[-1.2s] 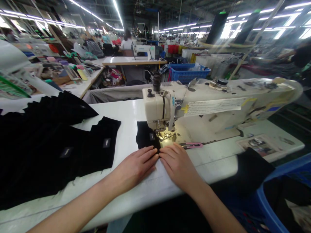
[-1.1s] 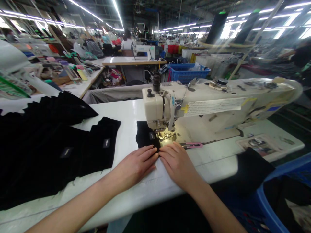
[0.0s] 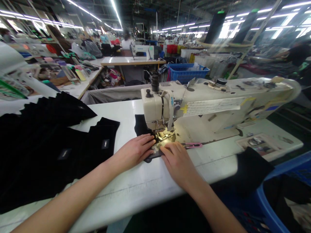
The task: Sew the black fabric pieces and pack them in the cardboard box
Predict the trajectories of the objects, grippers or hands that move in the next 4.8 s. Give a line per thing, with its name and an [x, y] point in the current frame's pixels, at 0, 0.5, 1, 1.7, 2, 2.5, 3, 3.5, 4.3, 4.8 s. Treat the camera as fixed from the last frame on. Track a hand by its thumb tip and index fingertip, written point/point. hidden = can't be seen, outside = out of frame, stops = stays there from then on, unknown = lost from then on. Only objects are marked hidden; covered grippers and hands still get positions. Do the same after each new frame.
black fabric piece with label: [142, 127] [140, 123] [140, 122] [137, 134] [133, 140] [134, 130] [128, 130] stops
black fabric piece with label: [253, 168] [253, 168] [253, 168] [253, 168] [249, 166] [248, 152] [165, 182] [160, 217] [152, 177] [155, 175]
left hand: [154, 151]/[156, 142] [153, 146]/[155, 137] [152, 145]/[155, 136] [146, 159]/[149, 145] [142, 167]/[146, 152] [144, 160]/[145, 148] [163, 160]/[164, 156] [148, 189]/[160, 165] [153, 142]/[154, 144] [158, 153]/[160, 147]
right hand: [164, 155]/[160, 149] [165, 157]/[162, 151] [166, 157]/[161, 152] [174, 160]/[170, 157] [232, 162]/[248, 150] [244, 160]/[242, 151] [181, 181]/[178, 168] [184, 200]/[169, 207] [163, 193]/[157, 208] [167, 190]/[170, 202]

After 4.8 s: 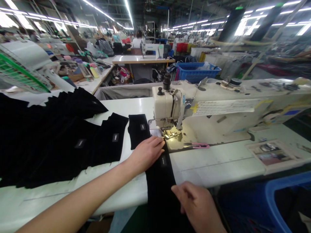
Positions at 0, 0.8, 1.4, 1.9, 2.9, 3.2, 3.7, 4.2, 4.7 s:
black fabric piece with label: [160, 170] [156, 162] [156, 160] [157, 153] [155, 138] [154, 132] [151, 123] [149, 119] [149, 119]
left hand: [164, 150]/[166, 144] [163, 143]/[165, 138] [161, 142]/[164, 136] [165, 183]/[170, 177] [160, 167]/[166, 157] [159, 158]/[165, 150] [159, 146]/[163, 139] [159, 141]/[162, 135] [158, 141]/[162, 135]
right hand: [172, 184]/[174, 197] [171, 182]/[165, 175] [172, 184]/[166, 174] [176, 186]/[168, 179] [169, 160]/[164, 155] [167, 153]/[163, 148] [165, 147]/[163, 141] stops

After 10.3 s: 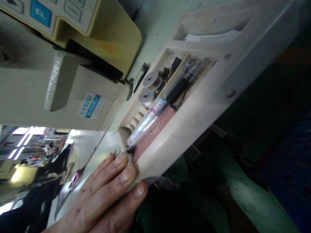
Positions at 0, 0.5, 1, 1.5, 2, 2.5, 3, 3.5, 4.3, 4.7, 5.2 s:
black fabric piece with label: hidden [67, 174] [67, 174] [67, 174] [67, 174] [67, 174] [48, 190] [29, 204] [29, 204] outside outside

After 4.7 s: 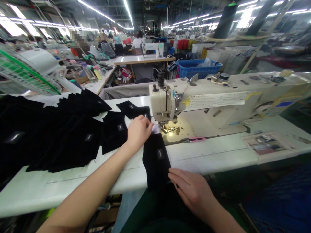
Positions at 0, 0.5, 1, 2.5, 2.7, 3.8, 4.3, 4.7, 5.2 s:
black fabric piece with label: [142, 115] [136, 112] stops
black fabric piece with label: [156, 161] [158, 160] [155, 155] [156, 151] [155, 149] [153, 134] [153, 130] [152, 127] [150, 120]
left hand: [151, 124]/[149, 128] [160, 147]/[163, 137] [160, 142]/[163, 134] [160, 140]/[162, 131] [159, 138]/[162, 130] [160, 159]/[164, 151] [159, 151]/[163, 143] [159, 144]/[162, 137] [158, 137]/[161, 132]
right hand: [178, 181]/[169, 176] [179, 180]/[170, 174] [176, 174]/[166, 168] [175, 176]/[166, 167] [173, 172]/[165, 164] [168, 155]/[163, 149] [167, 148]/[162, 142] [172, 153]/[166, 146] [174, 155]/[167, 148]

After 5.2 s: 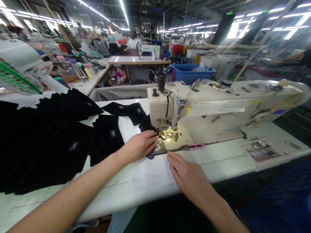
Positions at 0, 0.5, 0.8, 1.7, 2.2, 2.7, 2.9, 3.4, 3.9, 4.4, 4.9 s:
black fabric piece with label: [147, 126] [144, 123] [143, 123] [124, 140] [127, 135] stops
black fabric piece with label: hidden hidden [180, 170] [173, 186] [147, 176] [153, 168] [153, 172] [153, 167] [153, 165] stops
left hand: [156, 144]/[159, 139] [156, 142]/[159, 137] [155, 142]/[158, 137] [141, 175]/[144, 155] [146, 145]/[142, 147] [151, 137]/[150, 137] [155, 146]/[158, 144] [157, 145]/[160, 140] [158, 143]/[160, 139] [158, 142]/[160, 138] [157, 146]/[161, 141]
right hand: [173, 165]/[166, 157] [174, 166]/[166, 159] [173, 165]/[171, 165] [175, 167]/[170, 170] [159, 177]/[157, 174] [164, 178]/[165, 169] [166, 184]/[165, 176] [171, 189]/[164, 182] [172, 186]/[164, 180] [171, 186]/[164, 179] [174, 190]/[165, 182]

